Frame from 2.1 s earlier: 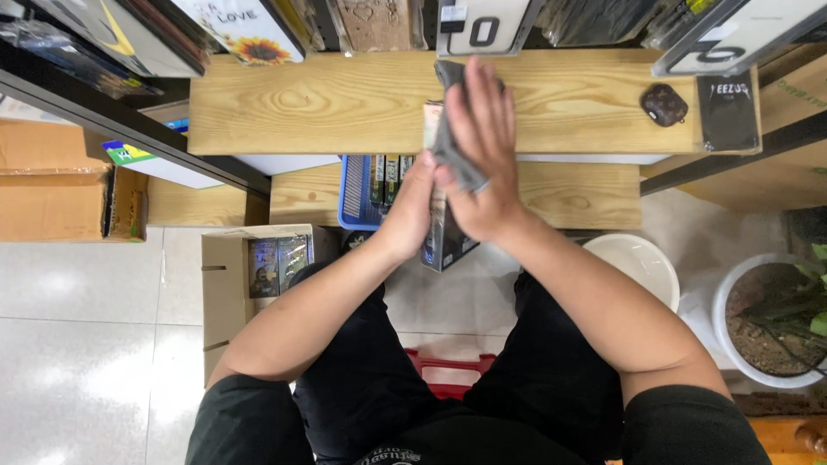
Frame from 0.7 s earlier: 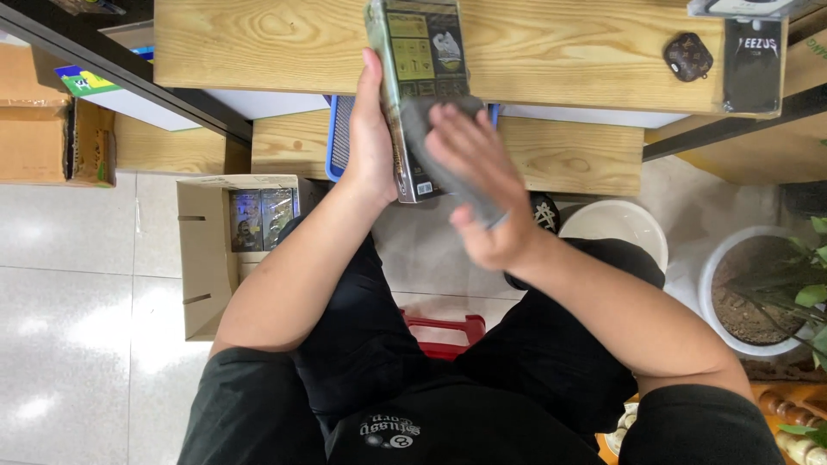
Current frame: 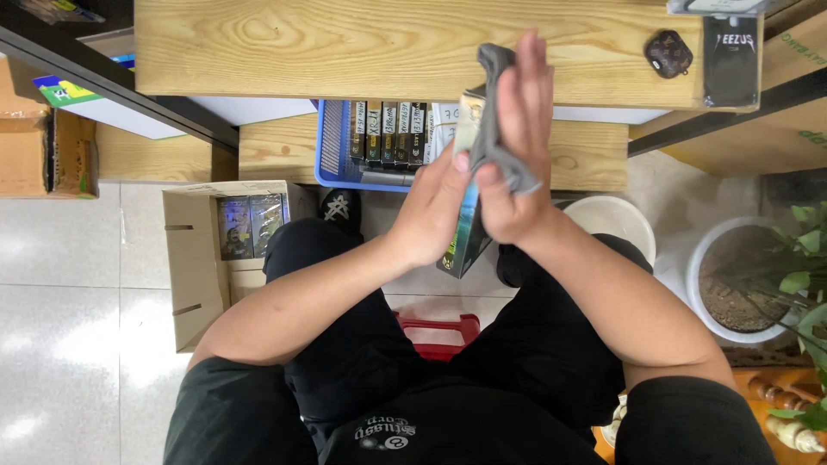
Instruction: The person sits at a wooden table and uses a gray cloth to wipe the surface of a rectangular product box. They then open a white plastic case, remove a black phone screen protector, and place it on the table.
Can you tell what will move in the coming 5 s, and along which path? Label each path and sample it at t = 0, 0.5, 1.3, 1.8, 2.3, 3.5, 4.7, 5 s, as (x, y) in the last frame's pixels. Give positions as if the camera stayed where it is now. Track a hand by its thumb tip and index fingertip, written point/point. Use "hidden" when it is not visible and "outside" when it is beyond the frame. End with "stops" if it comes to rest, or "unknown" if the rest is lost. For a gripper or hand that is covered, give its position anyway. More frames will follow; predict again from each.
gray cloth: (495, 123) (545, 91) (527, 106) (430, 189) (510, 126) (502, 127) (522, 114) (536, 108)
holographic product box: (465, 181) (456, 140) (457, 135) (372, 106) (447, 160) (449, 179) (458, 157) (468, 156)
left hand: (465, 159)/(500, 150) (403, 105)/(471, 120) (414, 116)/(433, 67) (316, 60)/(373, 49) (428, 122)/(458, 86) (451, 131)/(467, 135) (442, 133)/(438, 107) (458, 150)/(446, 122)
right hand: (492, 168)/(510, 78) (599, 74)/(547, 55) (518, 145)/(520, 82) (424, 243)/(434, 158) (499, 172)/(528, 77) (507, 178)/(502, 97) (524, 141)/(521, 66) (559, 96)/(539, 45)

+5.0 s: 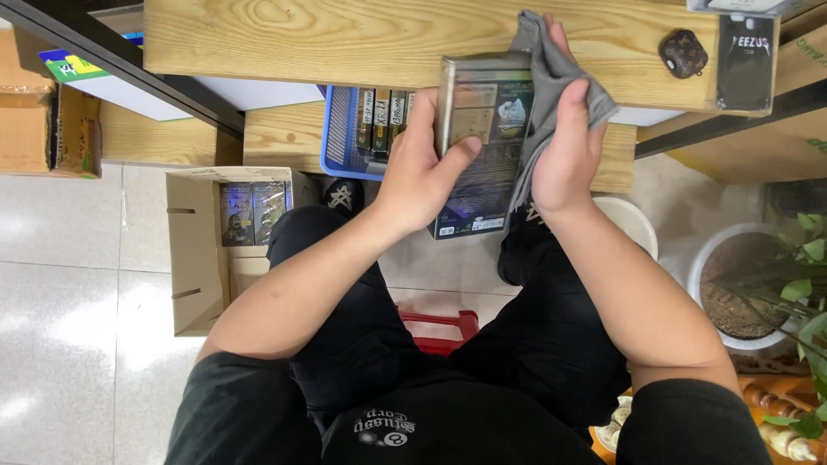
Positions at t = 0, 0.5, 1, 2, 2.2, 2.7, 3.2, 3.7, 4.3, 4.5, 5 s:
gray cloth: (553, 97) (435, 164) (518, 93) (567, 103) (523, 133) (510, 151) (580, 116) (500, 166) (533, 163) (477, 179) (568, 110)
holographic product box: (481, 145) (435, 95) (478, 161) (444, 96) (386, 75) (376, 64) (437, 115) (370, 66) (429, 105) (360, 62) (431, 82)
left hand: (472, 138)/(460, 108) (364, 68)/(427, 44) (497, 151)/(500, 98) (489, 134)/(472, 117) (456, 122)/(453, 102) (426, 112)/(442, 101) (477, 177)/(460, 142) (428, 120)/(419, 93) (487, 149)/(459, 107) (440, 120)/(423, 93) (461, 122)/(457, 110)
right hand: (579, 84)/(560, 32) (399, 234)/(385, 166) (513, 124)/(521, 41) (589, 118)/(549, 86) (507, 131)/(510, 97) (494, 185)/(511, 116) (582, 140)/(564, 106) (498, 186)/(485, 150) (560, 123)/(512, 103) (503, 149)/(460, 129) (593, 119)/(553, 76)

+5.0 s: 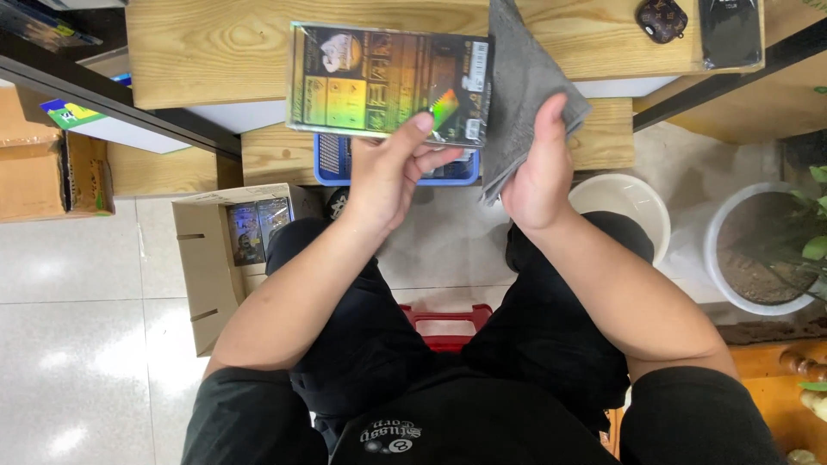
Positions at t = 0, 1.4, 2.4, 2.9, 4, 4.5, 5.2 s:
gray cloth: (526, 93) (484, 159) (474, 169) (463, 177) (489, 129) (479, 138) (603, 45)
holographic product box: (390, 84) (375, 109) (449, 139) (461, 126) (449, 151) (444, 160) (417, 106)
left hand: (424, 119)/(422, 107) (441, 132)/(407, 101) (432, 157)/(446, 107) (443, 156)/(443, 104) (430, 167)/(454, 114) (437, 173)/(451, 129) (411, 153)/(397, 148)
right hand: (550, 99)/(509, 61) (483, 143)/(473, 119) (475, 267)/(452, 170) (460, 265)/(432, 181) (490, 170)/(474, 85) (470, 182)/(451, 112) (660, 2)/(614, 4)

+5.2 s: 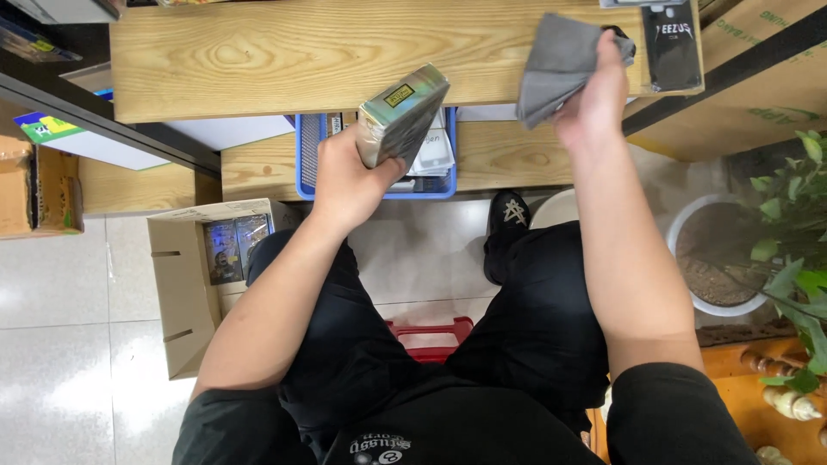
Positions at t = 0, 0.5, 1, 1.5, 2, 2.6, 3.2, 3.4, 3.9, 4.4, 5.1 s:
gray cloth: (565, 67) (560, 51) (555, 61) (551, 66) (544, 58) stops
holographic product box: (401, 119) (407, 123) (412, 127) (417, 128) (417, 126) (398, 70) (384, 109) (381, 110) (393, 114) (395, 83) (392, 77)
left hand: (395, 163)/(382, 158) (400, 166)/(389, 161) (402, 169)/(398, 155) (406, 169)/(406, 152) (400, 166)/(405, 132) (423, 122)/(425, 37) (410, 149)/(408, 64) (401, 143)/(408, 65) (410, 157)/(410, 65) (418, 132)/(403, 52) (415, 127)/(372, 19)
right hand: (610, 32)/(572, 33) (557, 79)/(565, 59) (571, 56)/(571, 48) (552, 60)/(559, 34) (491, 59)/(507, 37) (447, 71)/(447, 20) (447, 112)/(431, 60) (444, 116)/(432, 67) (467, 111)/(445, 51) (453, 106)/(435, 113) (433, 119)/(423, 107)

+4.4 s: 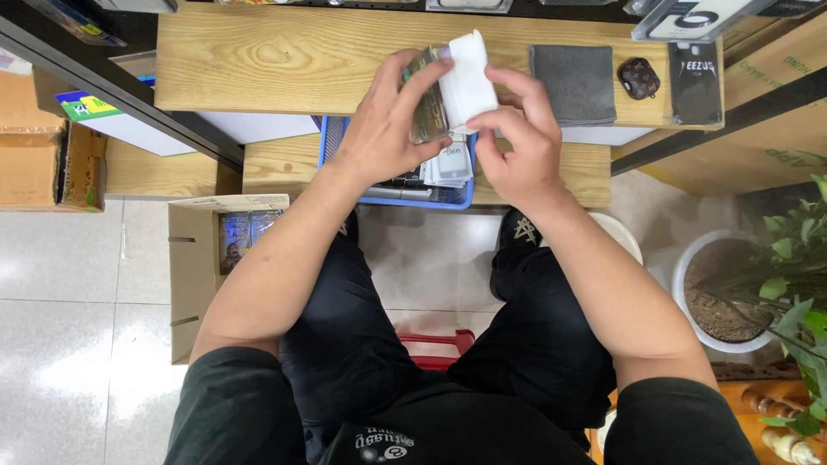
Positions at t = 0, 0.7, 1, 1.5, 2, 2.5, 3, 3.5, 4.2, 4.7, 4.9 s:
holographic product box: (437, 93) (435, 88) (434, 84) (437, 92) (464, 66) (470, 81) (427, 66) (386, 56) (293, 52) (338, 59) (339, 63)
stack of screen protectors in white sleeves: hidden hidden hidden hidden hidden hidden (490, 103) (522, 74) (537, 77) (530, 83) (525, 85)
left hand: (450, 142)/(448, 65) (448, 137)/(423, 32) (452, 126)/(411, 29) (454, 125)/(433, 41) (438, 96)/(377, 39) (445, 104)/(413, 86) (388, 55)/(364, 37) (340, 52)/(330, 55) (252, 95)/(230, 68) (344, 94)/(305, 84) (363, 117)/(319, 82)
right hand: (490, 120)/(473, 124) (472, 130)/(463, 118) (462, 126)/(471, 94) (455, 125)/(471, 90) (528, 76)/(533, 62) (541, 62)/(511, 64) (492, 77)/(482, 77) (551, 61)/(554, 60) (561, 62)/(569, 67) (554, 66)/(564, 70) (549, 67)/(558, 71)

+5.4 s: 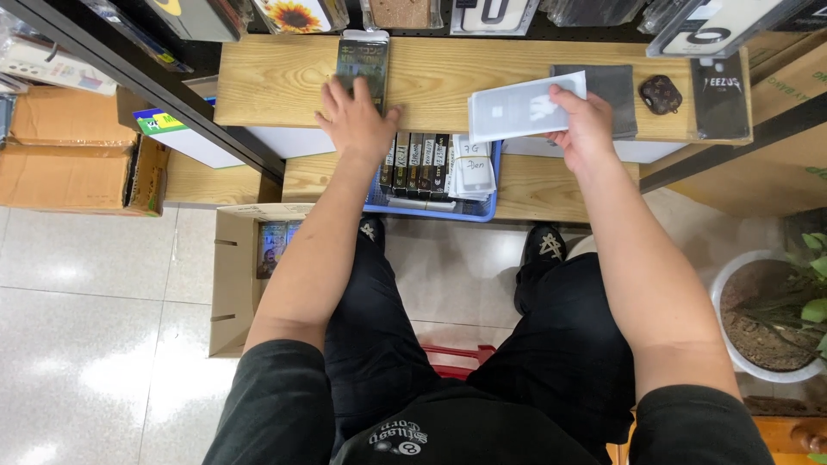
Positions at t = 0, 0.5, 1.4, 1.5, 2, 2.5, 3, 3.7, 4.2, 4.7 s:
stack of screen protectors in white sleeves: (527, 107) (523, 111) (503, 122) (491, 126) (473, 81) (476, 79) (476, 81) (469, 108) (469, 89) (468, 92)
left hand: (401, 108)/(362, 82) (379, 127)/(379, 80) (448, 143)/(451, 126) (448, 138)/(444, 116) (477, 94)/(474, 72) (470, 94)/(467, 71) (465, 106)/(463, 82) (458, 124)/(459, 105) (457, 110)/(453, 83) (455, 104)/(445, 77)
right hand: (550, 88)/(555, 90) (544, 93)/(549, 91) (518, 104)/(521, 101) (503, 111)/(507, 108) (481, 128)/(479, 72) (485, 95)/(483, 76) (482, 103)/(485, 92) (477, 125)/(478, 118) (483, 96)/(491, 89) (482, 102)/(492, 89)

